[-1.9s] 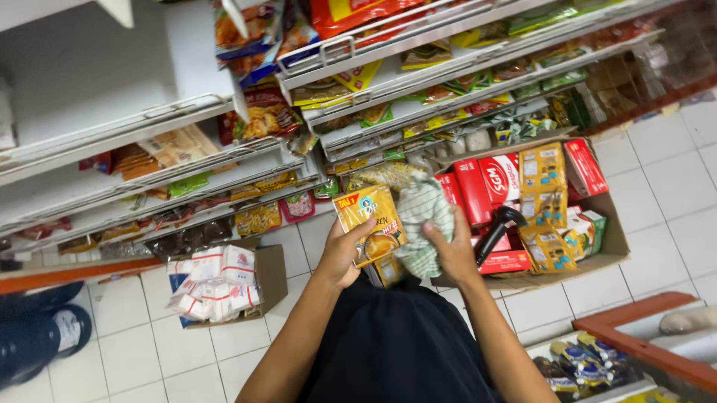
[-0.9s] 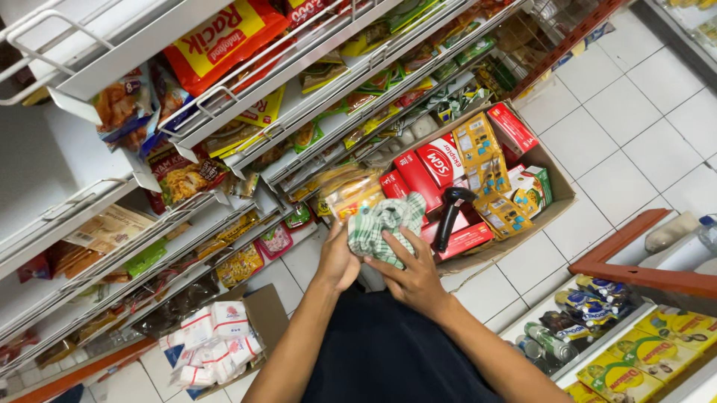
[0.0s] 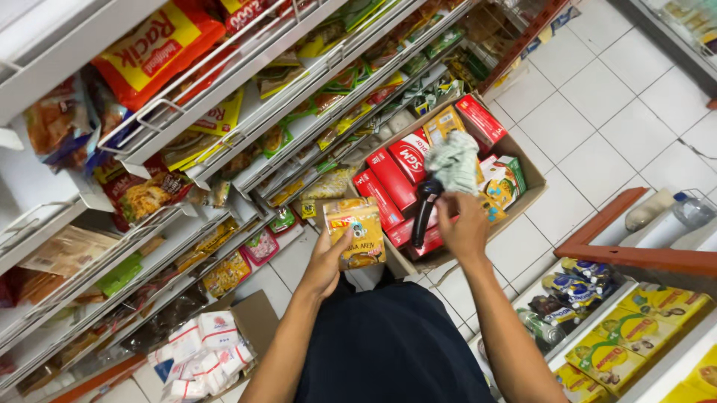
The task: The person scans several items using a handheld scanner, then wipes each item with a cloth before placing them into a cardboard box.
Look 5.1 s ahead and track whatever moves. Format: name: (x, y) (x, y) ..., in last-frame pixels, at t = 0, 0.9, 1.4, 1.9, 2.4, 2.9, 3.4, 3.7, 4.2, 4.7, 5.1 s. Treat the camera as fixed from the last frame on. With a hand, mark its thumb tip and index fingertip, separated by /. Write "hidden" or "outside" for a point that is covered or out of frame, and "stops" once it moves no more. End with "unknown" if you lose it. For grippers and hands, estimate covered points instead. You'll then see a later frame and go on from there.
yellow strip of coffee sachets: (356, 234) (362, 234) (348, 240) (319, 259) (302, 266) (308, 258) (312, 262) (309, 266) (291, 251) (292, 256) (304, 242)
black handheld barcode scanner: (426, 203) (431, 195) (394, 186) (369, 227) (341, 245) (350, 237) (356, 237) (349, 239) (320, 282) (336, 265) (352, 242)
left hand: (348, 230)/(351, 214) (359, 245)/(360, 234) (336, 281)/(340, 262) (300, 263)/(306, 249) (278, 254)/(291, 243) (279, 250)/(290, 235) (293, 253)/(300, 235) (303, 258)/(310, 249) (287, 249)/(291, 238) (285, 252)/(292, 239) (304, 261)/(303, 238)
right hand: (437, 200)/(445, 195) (417, 220)/(419, 206) (376, 201)/(381, 184) (364, 250)/(356, 234) (326, 265)/(330, 242) (326, 262)/(332, 242) (331, 257)/(343, 235) (332, 258)/(338, 237) (308, 299)/(315, 279) (319, 285)/(328, 264) (327, 257)/(336, 239)

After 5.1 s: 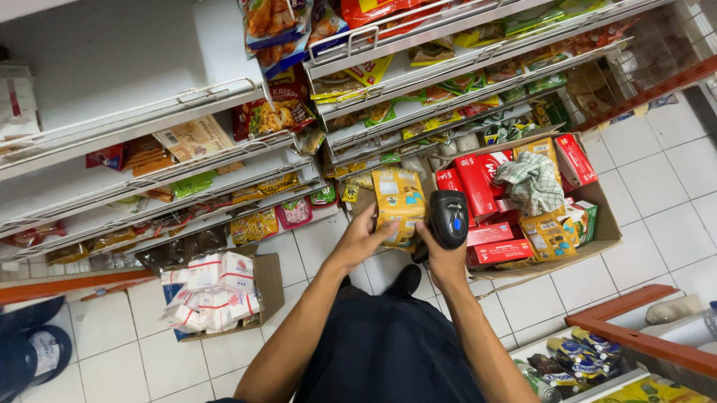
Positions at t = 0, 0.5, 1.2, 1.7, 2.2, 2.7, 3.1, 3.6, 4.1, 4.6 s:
yellow strip of coffee sachets: (399, 206) (377, 194) (414, 228) (404, 234) (400, 240) (404, 227) (380, 216) (373, 206) (360, 205) (358, 199)
black handheld barcode scanner: (447, 221) (414, 249) (421, 258) (456, 213) (459, 224) (456, 227) (441, 212) (408, 235) (412, 235) (400, 255)
left hand: (397, 222)/(396, 203) (379, 204)/(374, 185) (395, 247)/(404, 243) (368, 240)/(373, 221) (395, 229)/(393, 221) (397, 231)/(378, 206) (370, 209)/(376, 206) (362, 203)/(370, 203) (338, 194)/(348, 185) (332, 183)/(345, 175)
right hand: (416, 227)/(427, 215) (396, 262)/(403, 264) (429, 217)/(413, 225) (420, 228)/(433, 218) (422, 236)/(433, 220) (419, 240)/(427, 225) (415, 225)/(423, 221) (388, 252)/(393, 258) (392, 253)/(398, 256) (389, 274)/(396, 259)

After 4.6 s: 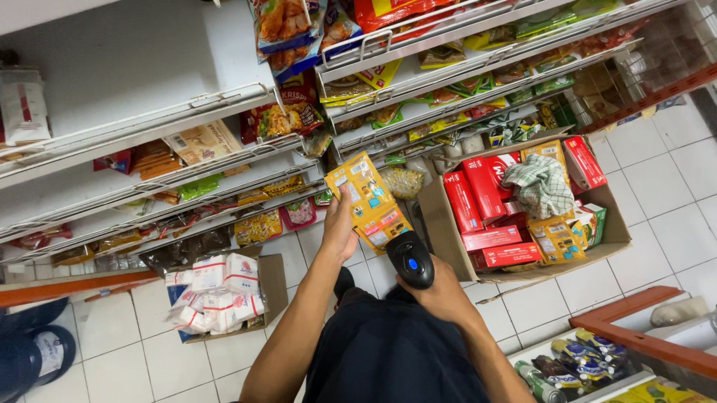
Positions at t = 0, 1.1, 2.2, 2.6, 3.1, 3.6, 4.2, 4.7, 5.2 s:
yellow strip of coffee sachets: (367, 203) (419, 260) (387, 254) (351, 249) (331, 246) (335, 264) (310, 235) (302, 232) (329, 246)
black handheld barcode scanner: (410, 260) (458, 216) (431, 236) (388, 262) (361, 271) (369, 252) (357, 264) (338, 281) (367, 275)
left hand: (341, 188)/(354, 179) (405, 312)/(438, 249) (382, 243)/(378, 229) (349, 246)/(344, 231) (329, 250)/(323, 236) (324, 246)/(327, 230) (303, 237)/(302, 221) (297, 235)/(292, 217) (321, 269)/(314, 241)
right hand: (399, 278)/(406, 264) (429, 241)/(439, 225) (408, 249)/(411, 245) (374, 279)/(380, 281) (345, 291)/(350, 289) (350, 268)/(357, 259) (339, 280)/(347, 265) (324, 300)/(331, 282) (367, 250)/(354, 257)

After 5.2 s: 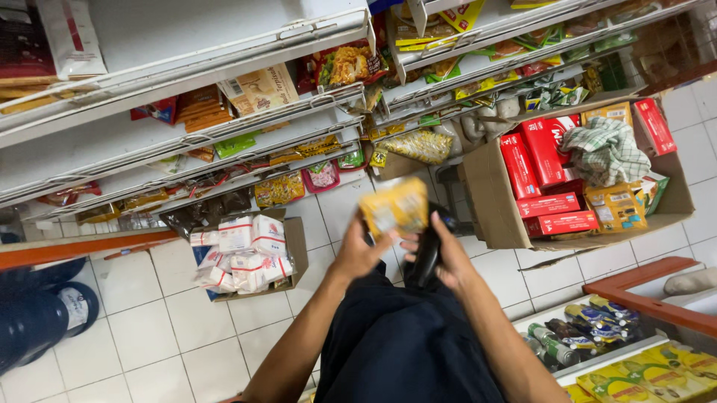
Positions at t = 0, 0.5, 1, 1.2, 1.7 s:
yellow strip of coffee sachets: (394, 208) (423, 243) (403, 237) (382, 219) (360, 210)
black handheld barcode scanner: (430, 241) (461, 192) (448, 204) (437, 214) (401, 241)
left hand: (394, 233)/(385, 202) (405, 253)/(408, 222) (398, 224)/(395, 209) (382, 217)/(374, 200) (364, 216)/(351, 199)
right hand: (434, 214)/(413, 222) (437, 209)/(434, 199) (418, 221)/(424, 208) (417, 231)/(426, 227) (386, 259)/(397, 254)

